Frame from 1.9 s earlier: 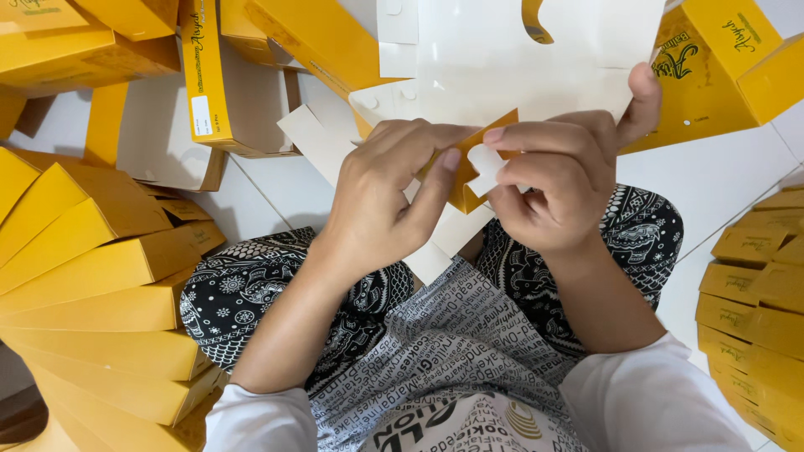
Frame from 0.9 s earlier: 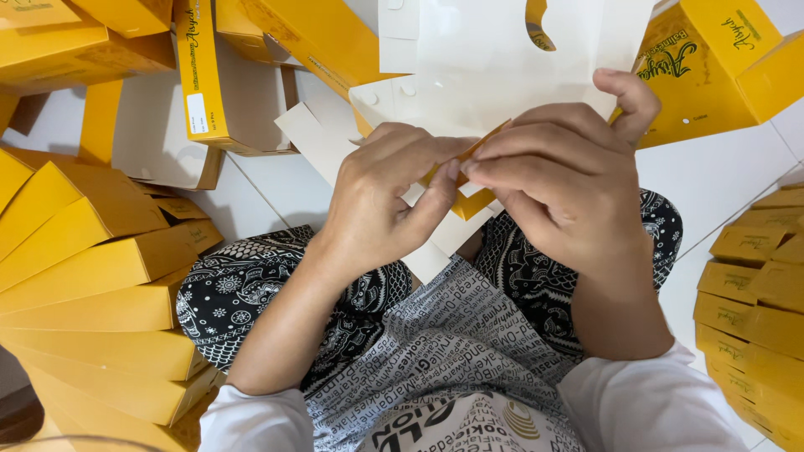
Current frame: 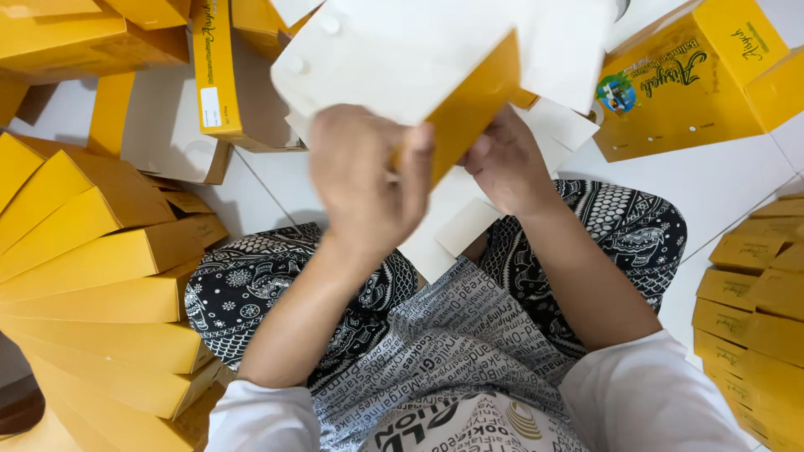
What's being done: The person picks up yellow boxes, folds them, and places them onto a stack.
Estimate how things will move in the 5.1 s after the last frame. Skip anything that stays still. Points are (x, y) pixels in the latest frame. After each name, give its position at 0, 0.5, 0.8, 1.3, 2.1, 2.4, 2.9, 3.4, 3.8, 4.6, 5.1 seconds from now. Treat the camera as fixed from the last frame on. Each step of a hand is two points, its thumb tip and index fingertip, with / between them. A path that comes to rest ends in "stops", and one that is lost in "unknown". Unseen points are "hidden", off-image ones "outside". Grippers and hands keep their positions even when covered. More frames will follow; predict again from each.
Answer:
yellow cardboard box: (446, 75) (364, 123) (363, 105) (323, 116) (393, 171) (389, 157) (373, 175) (375, 151) (350, 94) (452, 80) (412, 73)
left hand: (412, 146)/(396, 160) (496, 180)/(493, 140) (453, 151)/(397, 81) (391, 89)/(340, 76) (390, 133)/(413, 116) (416, 158)/(430, 161) (393, 162)/(395, 159) (429, 208)/(430, 187) (438, 161)/(383, 117) (482, 177)/(479, 175) (480, 201)/(493, 122)
right hand: (480, 139)/(455, 108) (497, 116)/(513, 70) (438, 150)/(443, 119) (448, 149)/(440, 193) (495, 101)/(497, 97) (496, 106)/(495, 110) (465, 130)/(468, 112) (479, 136)/(487, 104) (441, 187)/(429, 151) (522, 151)/(512, 153) (493, 175)/(495, 179)

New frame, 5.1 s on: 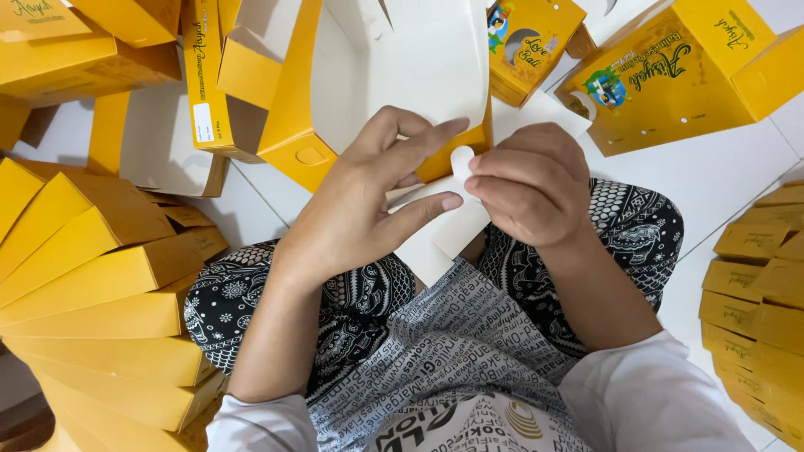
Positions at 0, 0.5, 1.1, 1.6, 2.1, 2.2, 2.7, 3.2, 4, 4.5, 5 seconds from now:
yellow cardboard box: (383, 82) (395, 96) (411, 76) (474, 94) (425, 121) (415, 123) (470, 139) (470, 114) (395, 192) (395, 192) hidden
yellow cardboard box: (261, 56) (261, 56) (261, 56) (261, 56) (261, 56) (261, 56) (261, 56) (261, 56) (244, 78) (388, 79) (418, 123)
left hand: (459, 205)/(466, 127) (469, 195)/(484, 180) (366, 127)/(321, 60) (457, 221)/(431, 133) (405, 201)/(435, 149) (380, 176)/(431, 136) (438, 168)/(461, 139) (401, 104)/(364, 45) (372, 128)/(301, 128) (355, 131)/(329, 78) (381, 161)/(398, 106)
right hand: (470, 179)/(473, 182) (489, 149)/(466, 114) (514, 92)/(521, 68) (476, 106)/(534, 37) (440, 125)/(496, 47) (453, 122)/(465, 80) (487, 99)/(485, 85) (505, 102)/(520, 45) (425, 167)/(451, 71) (446, 169)/(422, 132) (474, 126)/(458, 127)

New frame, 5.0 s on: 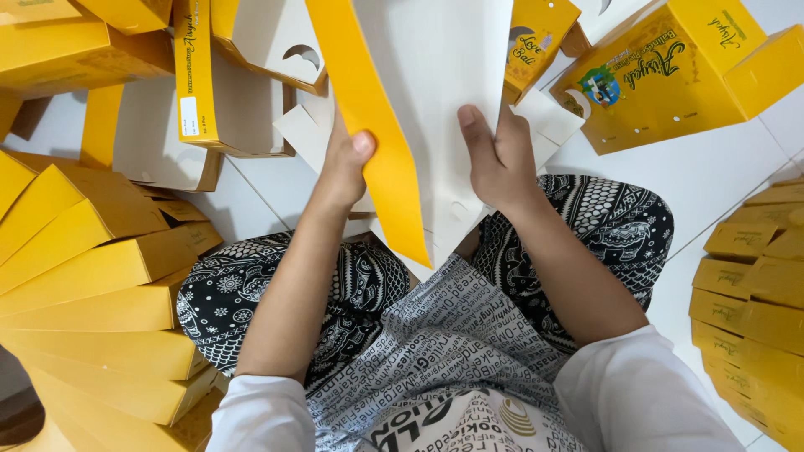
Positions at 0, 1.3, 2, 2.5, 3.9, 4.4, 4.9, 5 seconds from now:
yellow cardboard box: hidden (448, 173) (431, 171) (424, 194) (358, 153) (406, 149) (382, 240) (382, 240)
yellow cardboard box: (415, 113) (424, 74) (409, 109) (418, 119) (374, 129) (423, 121) (438, 181) (443, 200)
yellow cardboard box: hidden hidden hidden hidden hidden (422, 20) (392, 125) (382, 102)
left hand: (376, 151)/(394, 97) (393, 169)/(382, 144) (361, 140)/(390, 103) (375, 141)/(415, 140) (321, 155)/(317, 168) (333, 80)/(340, 73) (341, 103)/(322, 51) (373, 133)/(279, 50)
right hand: (470, 117)/(454, 118) (457, 121)/(411, 99) (495, 86)/(467, 72) (455, 125)/(423, 87) (467, 46)/outside outside/(523, 17) (460, 96)/(488, 118) (443, 101)/(450, 78)

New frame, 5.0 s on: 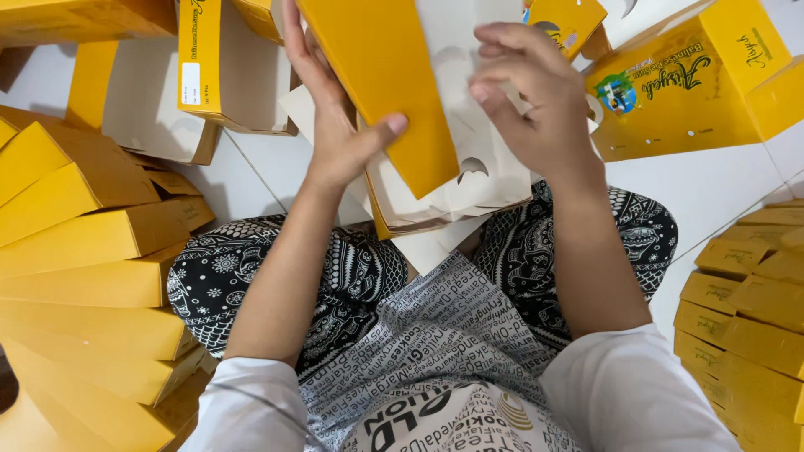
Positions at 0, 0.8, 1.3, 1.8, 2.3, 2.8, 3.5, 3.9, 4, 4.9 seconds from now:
yellow cardboard box: (421, 213) (421, 213) (421, 213) (408, 213) (380, 217) hidden hidden hidden hidden hidden
yellow cardboard box: (465, 195) (465, 195) (465, 195) (410, 179) hidden hidden hidden hidden hidden hidden
yellow cardboard box: (415, 88) (454, 131) (415, 103) (425, 98) (437, 132) (466, 125) (540, 58) stops
yellow cardboard box with white sticker: (229, 69) (229, 69) (229, 69) (229, 69) (229, 69) (233, 61) outside (406, 66) (445, 74) (402, 123)
left hand: (399, 119)/(305, 23) (428, 132)/(427, 64) (315, 50)/(358, 81) (338, 89)/(355, 96) (343, 93)/(360, 102) (235, 78)/(193, 50) (488, 190)/(422, 59) (320, 124)/(392, 67) (352, 152)/(403, 49) (398, 213)/(434, 136)
right hand: (477, 92)/(483, 69) (482, 74)/(502, 9) (436, 174)/(400, 169) (414, 144)/(408, 130) (391, 234)/(405, 205) (422, 242)/(426, 227) (499, 134)/(523, 39) (465, 184)/(445, 147) (494, 171)/(492, 115) (476, 159)/(518, 33)

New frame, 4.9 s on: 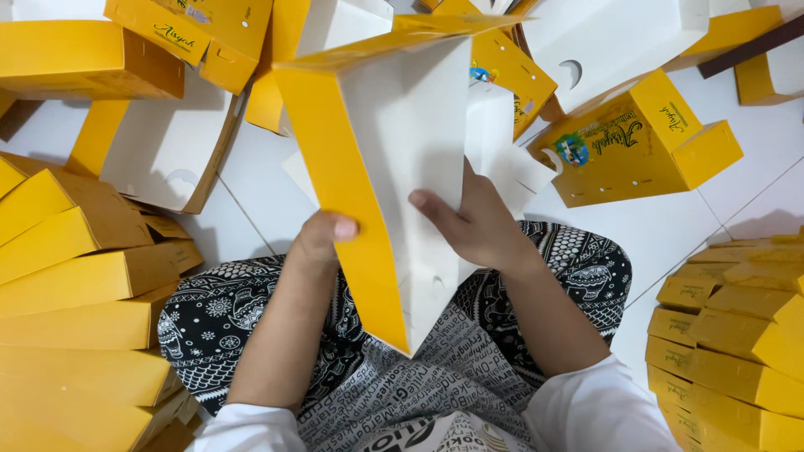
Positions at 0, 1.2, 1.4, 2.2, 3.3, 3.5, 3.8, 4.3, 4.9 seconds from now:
yellow cardboard box: hidden hidden hidden (404, 231) (364, 161) hidden hidden hidden hidden
yellow cardboard box: (490, 126) (490, 126) (490, 126) (416, 157) hidden hidden hidden hidden hidden
yellow cardboard box with white sticker: (383, 176) (336, 146) (316, 143) (525, 75) (479, 105) (466, 160) (464, 153) (512, 146) (512, 146)
yellow cardboard box: (320, 31) (320, 31) (320, 31) (320, 31) (320, 31) (316, 64) (323, 49) (519, 9) (401, 128)
left hand: (380, 252)/(411, 185) (277, 108)/(305, 98) (248, 109)/(302, 96) (409, 192)/(384, 136) (287, 113)/(242, 91) (295, 129)/(245, 110) (303, 113)/(266, 94) (435, 181)/(424, 175) (404, 185)/(315, 93)
right hand: (445, 205)/(475, 108) (418, 242)/(420, 150) (408, 245)/(375, 243) (447, 150)/(439, 133) (416, 216)/(391, 192) (417, 249)/(415, 241) (389, 235)/(394, 224) (499, 146)/(527, 83) (432, 194)/(415, 184)

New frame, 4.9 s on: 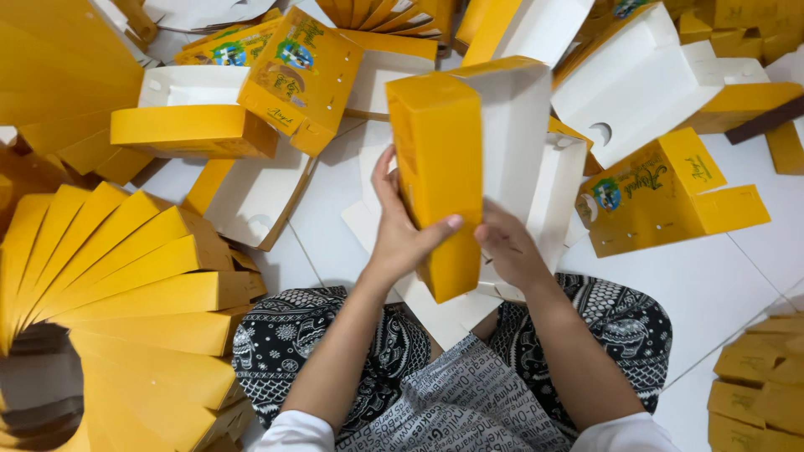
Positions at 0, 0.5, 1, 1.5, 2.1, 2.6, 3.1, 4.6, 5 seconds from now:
yellow cardboard box: hidden hidden hidden hidden hidden hidden (462, 276) (443, 157) (390, 200)
yellow cardboard box with white sticker: (553, 201) (553, 201) (553, 201) (553, 201) (553, 201) (553, 201) (471, 237) (527, 139) hidden
yellow cardboard box: (465, 169) (491, 203) (476, 205) (467, 209) (484, 226) (574, 157) (556, 141) (575, 145) (429, 137)
left hand: (454, 225)/(390, 155) (476, 259)/(441, 169) (450, 247)/(455, 199) (451, 222)/(470, 201) (458, 220)/(474, 201) (412, 196)/(412, 175) (459, 267)/(451, 216) (460, 227)/(426, 177) (358, 190)/(348, 177)
right hand: (477, 235)/(462, 227) (457, 227)/(501, 158) (470, 218)/(484, 184) (489, 210)/(492, 184) (517, 218)/(545, 157) (478, 250)/(454, 234) (502, 210)/(484, 185) (462, 230)/(455, 227) (533, 179)/(535, 156)

